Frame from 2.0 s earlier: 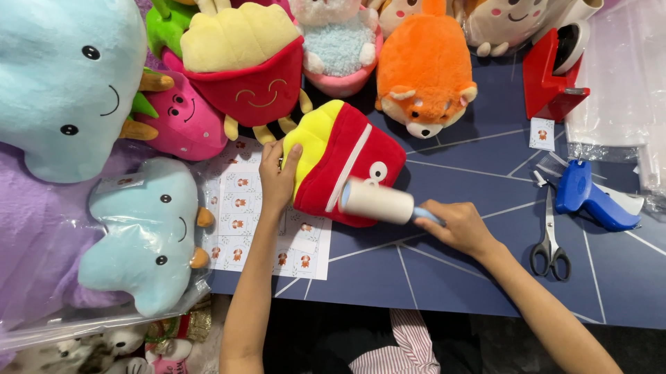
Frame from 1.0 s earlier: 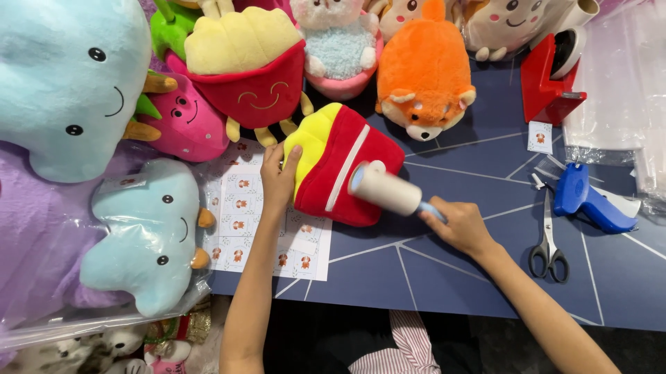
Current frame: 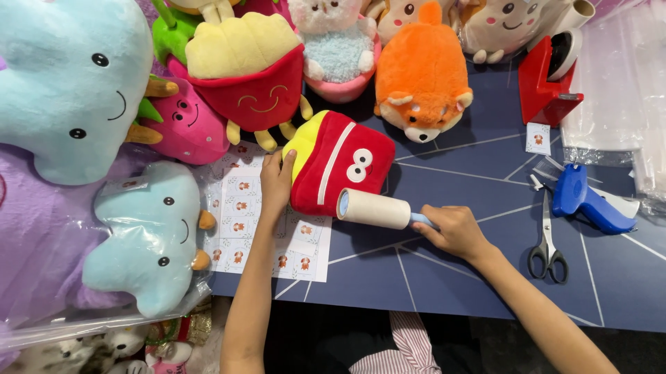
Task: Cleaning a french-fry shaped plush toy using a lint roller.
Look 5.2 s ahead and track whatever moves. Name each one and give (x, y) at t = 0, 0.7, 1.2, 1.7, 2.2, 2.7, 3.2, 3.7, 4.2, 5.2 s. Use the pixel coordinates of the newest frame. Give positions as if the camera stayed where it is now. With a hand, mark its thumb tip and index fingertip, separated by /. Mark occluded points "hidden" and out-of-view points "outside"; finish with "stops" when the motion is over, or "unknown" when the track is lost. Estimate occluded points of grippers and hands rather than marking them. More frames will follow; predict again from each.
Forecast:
red and yellow french-fry plush with white stripe: (339, 165) (338, 166) (339, 165) (338, 166) (342, 167) (344, 164) (334, 156) (337, 157) (333, 156) (333, 153)
lint roller with blue handle: (384, 212) (413, 159) (412, 160) (413, 159) (413, 162) (395, 182) (377, 211) (380, 206) (379, 199) (382, 197)
left hand: (291, 148)/(291, 151) (292, 148)/(293, 152) (293, 148)/(293, 152) (293, 148)/(293, 152) (295, 148)/(294, 146) (295, 147)/(292, 143) (287, 146)/(281, 139) (291, 148)/(284, 138) (298, 125)/(290, 113) (302, 138)/(291, 116)
right hand: (414, 219)/(431, 226) (429, 191)/(443, 207) (427, 193)/(442, 208) (428, 193)/(444, 207) (429, 195)/(442, 208) (419, 207)/(435, 214) (407, 221)/(422, 223) stops

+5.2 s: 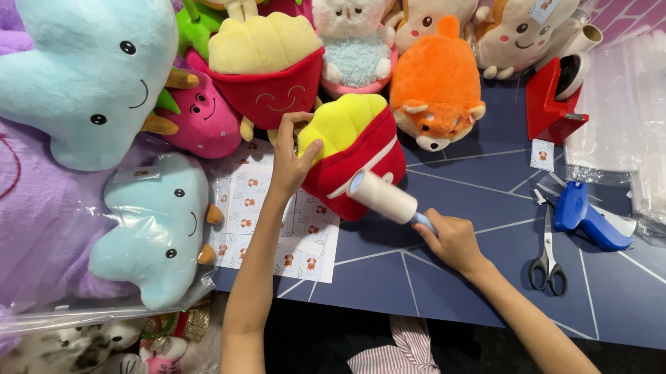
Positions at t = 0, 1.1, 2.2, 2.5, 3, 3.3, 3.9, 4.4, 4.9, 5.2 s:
red and yellow french-fry plush with white stripe: (351, 155) (354, 153) (359, 157) (361, 158) (362, 155) (362, 156) (363, 155) (361, 154) (362, 155) (367, 156)
lint roller with blue handle: (391, 202) (385, 208) (432, 163) (400, 190) (406, 184) (403, 186) (398, 193) (380, 212) (390, 201) (394, 197)
left hand: (322, 139)/(311, 116) (325, 139)/(318, 117) (327, 145)/(322, 121) (327, 145)/(323, 123) (331, 144)/(332, 124) (334, 144)/(332, 123) (335, 145)/(334, 122) (334, 143)/(331, 120) (337, 144)/(333, 120) (335, 145)/(341, 123)
right hand: (417, 223)/(429, 228) (413, 226)/(424, 229) (441, 201)/(444, 216) (423, 218)/(433, 221) (427, 214)/(437, 219) (423, 216)/(433, 220) (421, 216)/(430, 220) (408, 229)/(418, 229) (416, 223)/(424, 224) (418, 222)/(428, 222)

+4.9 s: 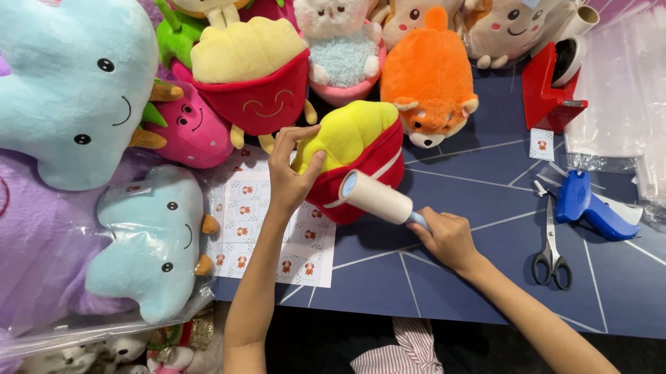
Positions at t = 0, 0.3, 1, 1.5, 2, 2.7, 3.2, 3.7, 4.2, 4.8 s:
red and yellow french-fry plush with white stripe: (351, 159) (355, 160) (353, 162) (347, 161) (346, 162) (343, 169) (349, 170) (347, 170) (334, 150) (343, 146)
lint roller with blue handle: (385, 202) (390, 197) (402, 183) (406, 175) (409, 172) (404, 180) (395, 198) (406, 182) (398, 180) (383, 200)
left hand: (324, 149)/(318, 125) (321, 151)/(326, 128) (320, 154)/(328, 130) (310, 150)/(314, 121) (317, 150)/(312, 113) (327, 153)/(315, 121) (326, 159)/(320, 127) (327, 161)/(323, 129) (312, 144)/(295, 118) (322, 143)/(305, 119)
right hand: (412, 223)/(421, 224) (414, 222)/(425, 221) (422, 215)/(433, 219) (424, 208)/(435, 217) (426, 206)/(435, 216) (423, 211)/(435, 220) (420, 219)/(431, 221) (425, 212)/(439, 216) (419, 212)/(428, 218) (410, 224)/(417, 223)

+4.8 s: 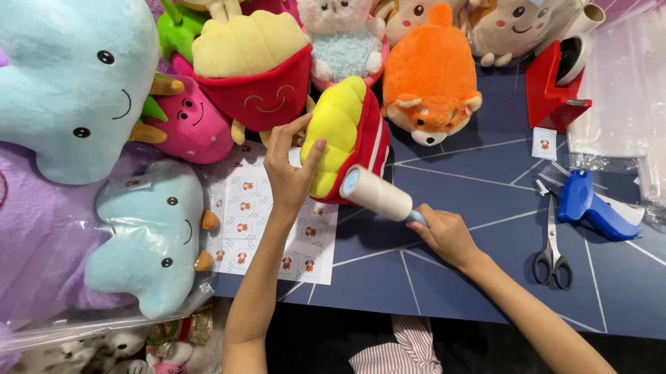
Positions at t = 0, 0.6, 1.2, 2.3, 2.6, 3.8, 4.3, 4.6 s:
red and yellow french-fry plush with white stripe: (346, 142) (349, 142) (351, 144) (355, 145) (356, 145) (362, 146) (347, 162) (347, 164)
lint roller with blue handle: (385, 197) (381, 202) (391, 190) (396, 183) (395, 184) (398, 182) (401, 183) (414, 170)
left hand: (324, 139)/(307, 115) (324, 137)/(310, 113) (328, 139)/(316, 114) (334, 143)/(321, 118) (333, 142)/(320, 116) (345, 153)/(327, 114) (320, 149)/(315, 115) (317, 151)/(316, 119)
right hand: (412, 222)/(419, 221) (409, 223)/(418, 221) (417, 219)/(424, 218) (419, 217)/(424, 217) (418, 216)/(424, 217) (420, 215)/(427, 215) (422, 214)/(432, 215) (429, 207)/(438, 215)

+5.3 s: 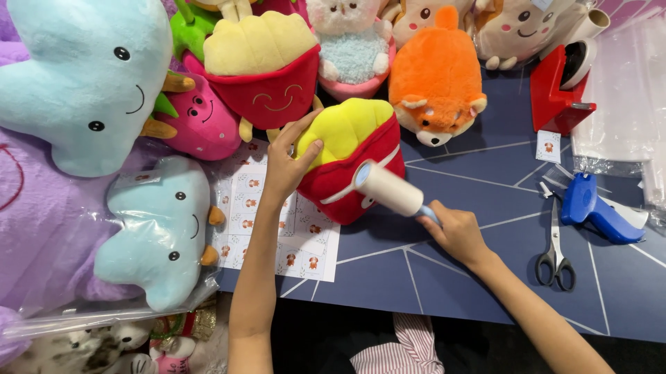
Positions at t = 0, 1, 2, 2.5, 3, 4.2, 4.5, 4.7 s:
lint roller with blue handle: (396, 193) (381, 204) (398, 185) (396, 188) (394, 189) (384, 200) (399, 180) (395, 186)
left hand: (321, 140)/(318, 109) (314, 135)/(310, 109) (324, 144)/(320, 115) (321, 142)/(318, 115) (315, 139)/(307, 114) (306, 137)/(301, 119) (307, 138)/(303, 125) (306, 138)/(302, 126)
right hand: (422, 216)/(434, 220) (409, 224)/(423, 225) (421, 214)/(432, 217) (418, 217)/(432, 219) (417, 215)/(432, 219) (412, 219)/(427, 222) (421, 210)/(434, 216) (422, 212)/(433, 216)

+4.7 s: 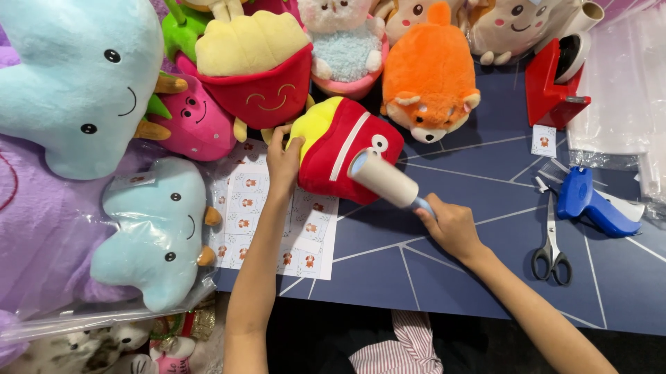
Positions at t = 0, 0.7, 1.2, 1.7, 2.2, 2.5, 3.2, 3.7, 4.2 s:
red and yellow french-fry plush with white stripe: (346, 150) (344, 155) (347, 156) (349, 156) (353, 155) (350, 148) (356, 150) (357, 159) (353, 151)
lint roller with blue handle: (391, 184) (410, 164) (400, 176) (392, 193) (385, 199) (403, 171) (386, 195) (437, 151) (439, 156)
left hand: (301, 138)/(297, 126) (305, 141)/(304, 133) (301, 143)/(305, 123) (302, 143)/(305, 125) (307, 137)/(310, 112) (316, 139)/(317, 112) (321, 144)/(325, 115) (317, 147)/(324, 117) (310, 141)/(312, 113)
right hand: (418, 210)/(430, 214) (426, 199)/(437, 208) (421, 207)/(434, 214) (418, 218)/(427, 219) (413, 219)/(422, 219) (422, 207)/(433, 211) (413, 219)/(422, 217) (447, 188)/(442, 204) (450, 189)/(443, 204)

